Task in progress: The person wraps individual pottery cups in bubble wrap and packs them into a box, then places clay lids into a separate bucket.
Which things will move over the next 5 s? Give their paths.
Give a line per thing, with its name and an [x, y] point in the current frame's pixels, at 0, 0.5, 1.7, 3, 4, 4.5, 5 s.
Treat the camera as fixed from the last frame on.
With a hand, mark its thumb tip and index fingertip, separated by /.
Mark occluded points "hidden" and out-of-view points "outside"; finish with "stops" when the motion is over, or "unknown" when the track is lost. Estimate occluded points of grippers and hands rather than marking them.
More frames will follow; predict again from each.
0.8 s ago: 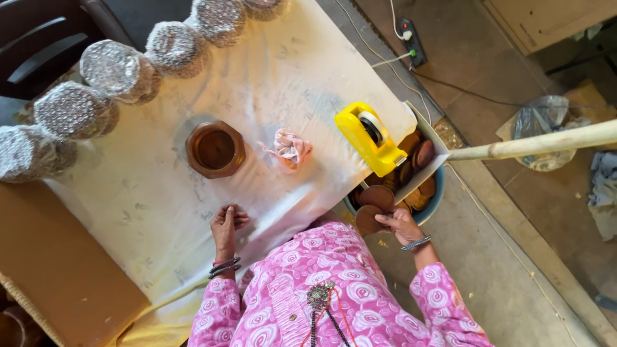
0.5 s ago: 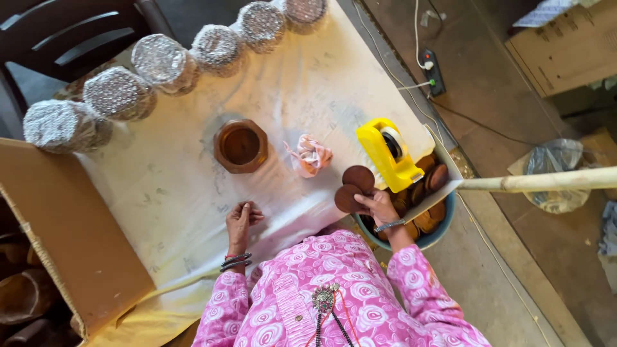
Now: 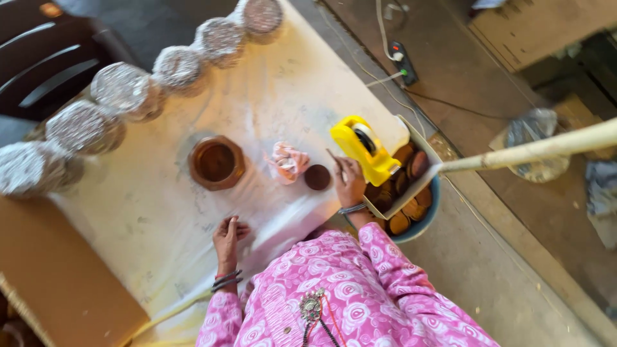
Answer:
small brown clay lid: [334, 158] [270, 210] [238, 237] [248, 233] [237, 226] [238, 221] [238, 215]
left hand: [235, 217]/[240, 216] [239, 194]/[272, 182] [215, 219]/[240, 213] [228, 220]/[248, 209] [219, 206]/[240, 203] [219, 200]/[239, 199] [221, 194]/[239, 193]
right hand: [335, 165]/[338, 157] [324, 194]/[325, 191] [423, 197]/[425, 199] [358, 202]/[355, 188] [407, 217]/[413, 222] [421, 209]/[417, 220] [382, 215]/[392, 216]

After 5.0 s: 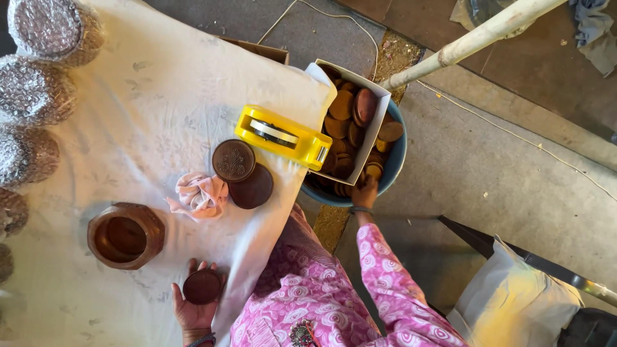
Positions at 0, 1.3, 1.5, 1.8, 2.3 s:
right hand: [356, 180]/[366, 174] [364, 161]/[373, 153] [363, 168]/[371, 161] [371, 177]/[380, 172] [387, 160]/[400, 161]

